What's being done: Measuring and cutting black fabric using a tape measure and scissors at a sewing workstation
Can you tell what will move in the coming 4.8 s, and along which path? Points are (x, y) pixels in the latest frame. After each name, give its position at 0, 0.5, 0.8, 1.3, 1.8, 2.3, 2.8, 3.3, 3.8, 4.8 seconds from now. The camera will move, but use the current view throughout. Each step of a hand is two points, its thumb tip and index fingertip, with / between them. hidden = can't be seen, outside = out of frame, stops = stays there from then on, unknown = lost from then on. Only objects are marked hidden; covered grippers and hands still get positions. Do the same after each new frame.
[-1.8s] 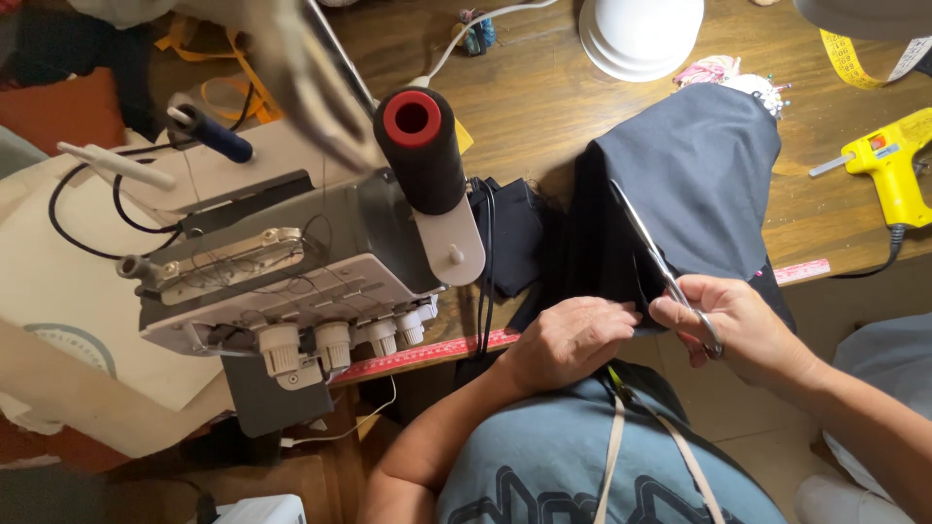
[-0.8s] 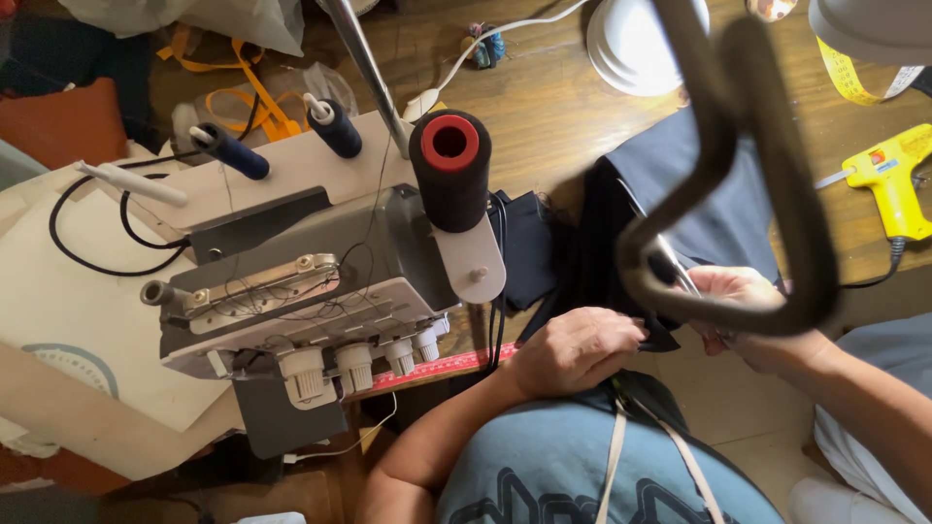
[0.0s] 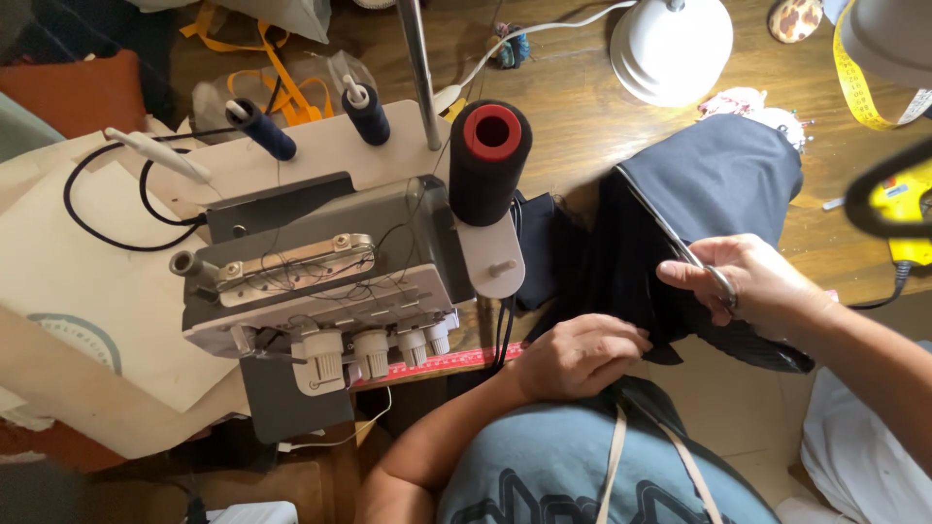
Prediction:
metal scissors: (684, 247) (684, 222) (711, 257) (822, 368) (772, 336) outside (867, 358) (833, 350) (852, 322) (843, 292)
black satin fabric: (692, 218) (677, 232) (683, 236) (711, 233) (761, 236) (833, 282) (792, 297) (793, 291) (840, 302) (822, 302)
shoe with gray ribbed sole: (721, 317) (721, 317) (721, 317) (723, 304) (775, 311) (888, 289) (854, 318) (875, 316) hidden hidden
left hand: (634, 360)/(639, 354) (622, 363)/(630, 359) (569, 301)/(575, 294) (675, 227)/(591, 171) (736, 244)/(651, 174) (836, 306)/(845, 178) (797, 310)/(802, 255) (793, 322)/(765, 317) (929, 377)/(910, 363) outside/(928, 398)
right hand: (659, 267)/(714, 289) (667, 244)/(730, 260) (707, 297)/(748, 313) (780, 372)/(811, 322) (744, 378)/(762, 336) outside/(895, 387) (890, 419)/(844, 400) (824, 376)/(846, 366) (867, 336)/(883, 340) (883, 305)/(882, 310)

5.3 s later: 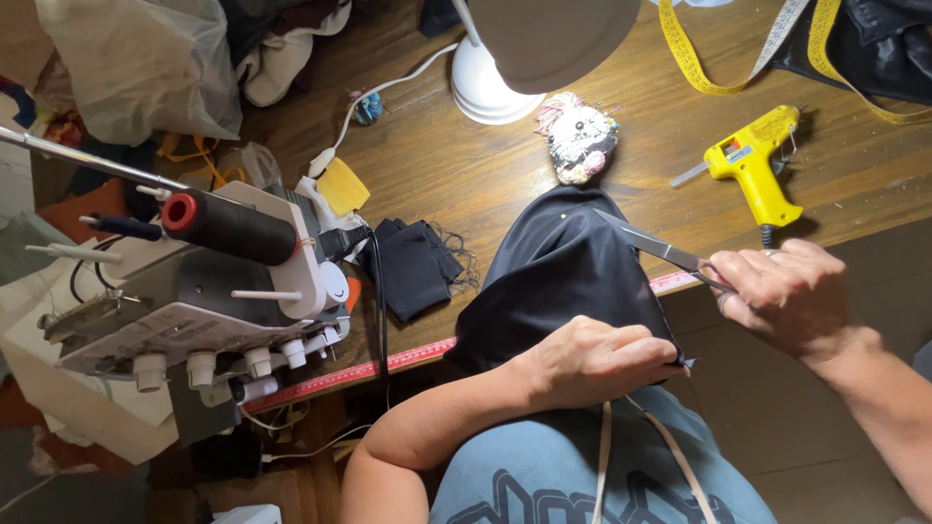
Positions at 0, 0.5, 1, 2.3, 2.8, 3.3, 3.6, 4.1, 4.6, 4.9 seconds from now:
metal scissors: (676, 258) (660, 230) (652, 210) (707, 234) (684, 282) (699, 245) (685, 235) (722, 238) (755, 223) (759, 219)
black satin fabric: (561, 279) (559, 285) (543, 287) (575, 284) (541, 262) (535, 257) (524, 278) (555, 276) (572, 248) (566, 245)
left hand: (673, 373)/(667, 359) (688, 384)/(684, 356) (696, 371)/(694, 357) (535, 406)/(478, 347) (429, 284)/(432, 208) (440, 279)/(442, 275) (439, 336)/(447, 339) (452, 263)/(450, 273) (476, 200)/(471, 208) (477, 221)/(459, 243)
right hand: (720, 258)/(738, 282) (700, 217)/(701, 218) (695, 186)/(692, 194) (670, 262)/(682, 227) (646, 288)/(676, 267) (657, 278)/(685, 253) (657, 277)/(681, 247) (686, 299)/(699, 254) (697, 277)/(720, 246) (701, 267)/(723, 239)

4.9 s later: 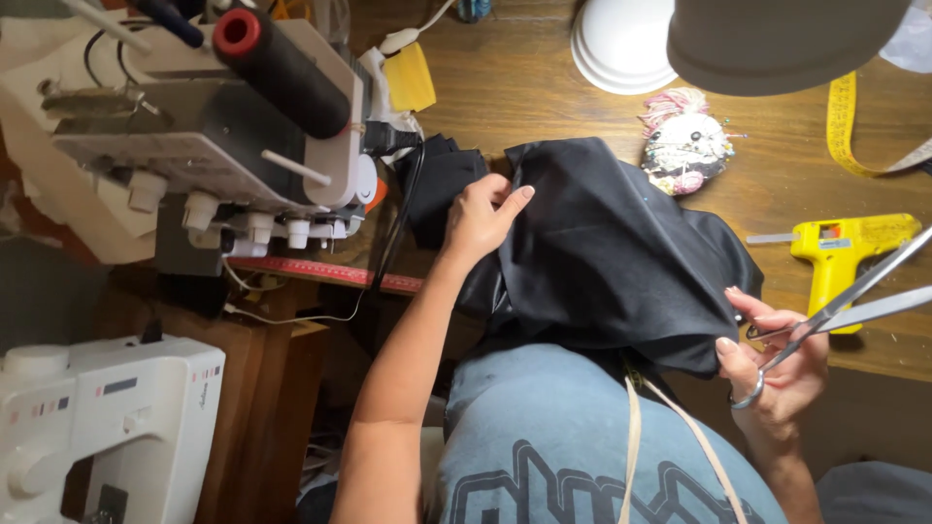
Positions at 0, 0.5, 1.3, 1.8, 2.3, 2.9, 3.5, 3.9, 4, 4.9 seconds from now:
metal scissors: (810, 326) (814, 323) (868, 346) (823, 440) (820, 423) (785, 367) (756, 346) (751, 328) (741, 325) (743, 308)
black satin fabric: (604, 255) (591, 255) (595, 262) (603, 254) (626, 266) (617, 267) (611, 260) (605, 259) (602, 258) (594, 258)
left hand: (526, 187)/(497, 200) (484, 175)/(490, 159) (649, 391)/(629, 359) (676, 353)/(653, 340) (691, 402)/(658, 389) (707, 436)/(692, 412) (701, 427)/(689, 407) (697, 430)/(686, 412) (696, 431)/(687, 412) (686, 435)/(676, 415)
right hand: (724, 341)/(762, 326) (728, 337)/(766, 325) (805, 386)/(800, 367) (886, 516)/(800, 486) (906, 496)/(805, 479) (865, 412)/(755, 415) (827, 412)/(767, 410) (840, 373)/(760, 385) (809, 372)/(755, 380) (849, 339)/(770, 374)

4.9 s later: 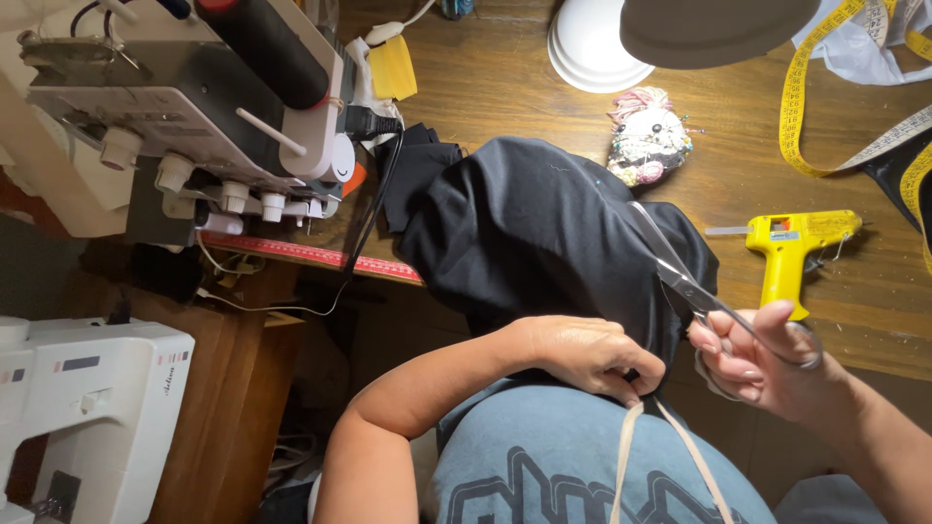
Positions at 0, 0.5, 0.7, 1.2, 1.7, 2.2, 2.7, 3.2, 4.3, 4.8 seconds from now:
metal scissors: (690, 290) (679, 284) (679, 286) (683, 285) (678, 287) (663, 276) (662, 274) (656, 268) (638, 246) (632, 243)
black satin fabric: (553, 240) (552, 238) (550, 239) (544, 231) (541, 236) (540, 235) stops
left hand: (634, 410)/(626, 391) (621, 399)/(619, 391) (614, 391)/(619, 385) (623, 308)/(588, 280) (623, 308)/(593, 290) (622, 312)/(596, 297) (617, 312)/(594, 301) (613, 307)/(597, 306) (614, 312)/(602, 305) (608, 304)/(602, 306)
right hand: (781, 314)/(715, 354) (767, 308)/(704, 339) (759, 319)/(697, 353) (756, 321)/(705, 354) (716, 336)/(700, 351) (702, 321)/(689, 343) (702, 315)/(686, 345) (683, 313)/(676, 337) (669, 282)/(669, 315) (642, 273)/(664, 297)

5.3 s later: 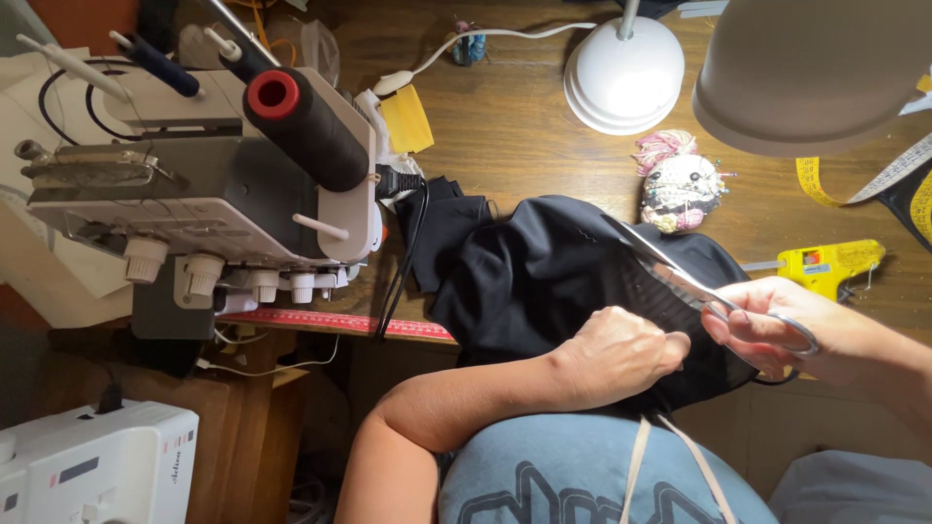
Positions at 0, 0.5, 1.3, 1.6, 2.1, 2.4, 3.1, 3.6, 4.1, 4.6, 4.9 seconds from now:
metal scissors: (693, 288) (680, 285) (667, 280) (743, 326) (776, 351) (797, 340) (832, 388) (818, 360) (827, 340) (893, 301) (742, 176)
black satin fabric: (578, 285) (574, 286) (573, 291) (588, 293) (578, 294) (577, 293) (619, 296) (621, 279) (615, 280) (623, 281) (615, 275)
shoe with gray ribbed sole: (658, 297) (658, 297) (658, 297) (658, 297) (713, 321) (684, 316) hidden hidden hidden hidden hidden
left hand: (664, 353)/(657, 353) (672, 353)/(662, 354) (674, 353)/(662, 348) (640, 340)/(627, 339) (510, 202)/(495, 200) (546, 259)/(536, 192) (501, 244)/(511, 227) (494, 242)/(527, 211) (450, 299)/(447, 272) (534, 217)/(521, 175) (611, 201)/(574, 203)
right hand: (730, 325)/(732, 345) (690, 318)/(728, 336) (676, 306)/(718, 316) (769, 398)/(788, 392) (709, 367)/(769, 341) (716, 368)/(768, 350) (737, 355)/(800, 352) (707, 343)/(785, 333) (722, 323)/(796, 313) (784, 279)/(841, 266) (690, 195)/(749, 182)

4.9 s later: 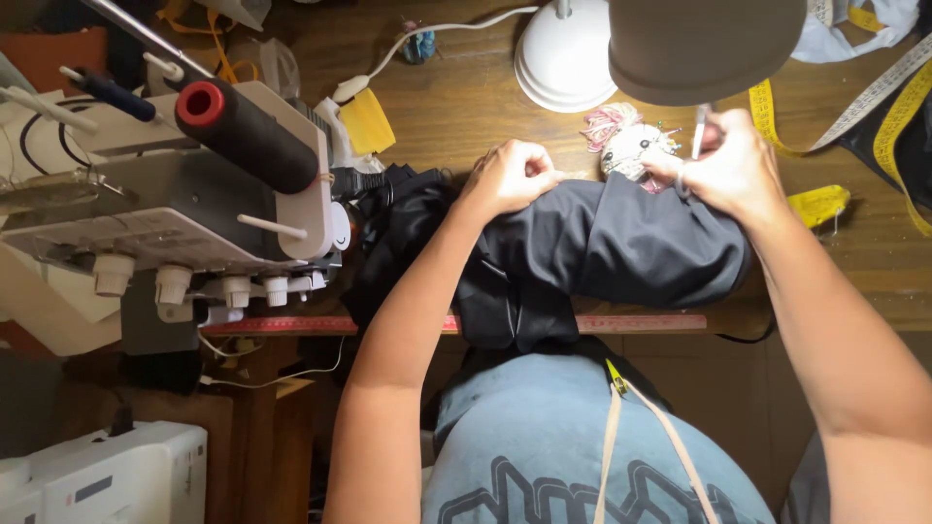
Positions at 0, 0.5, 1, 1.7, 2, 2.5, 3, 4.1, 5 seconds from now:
metal scissors: (698, 138) (773, 108) (815, 180) (817, 217) (842, 231) (810, 256) (583, 203) (706, 380) (696, 210)
black satin fabric: (582, 250) (575, 248) (574, 250) (579, 256) (567, 244) (559, 267) (518, 295) (551, 281) (535, 240)
crocheted doll pincushion: (638, 151) (676, 133) stops
left hand: (570, 178)/(535, 184) (552, 191)/(523, 202) (516, 177)/(494, 191) (420, 226)/(431, 232) (417, 222)/(413, 210) (462, 228)/(466, 226) (466, 247)/(482, 247) (418, 276)/(394, 290) (442, 170)/(408, 169)
right hand: (648, 164)/(708, 144) (713, 130)/(766, 102) (705, 244)/(748, 213) (722, 222)/(771, 225) (763, 218)/(829, 211) (753, 260)/(766, 245) (598, 250)/(603, 217) (707, 368)/(695, 363) (718, 216)/(733, 199)

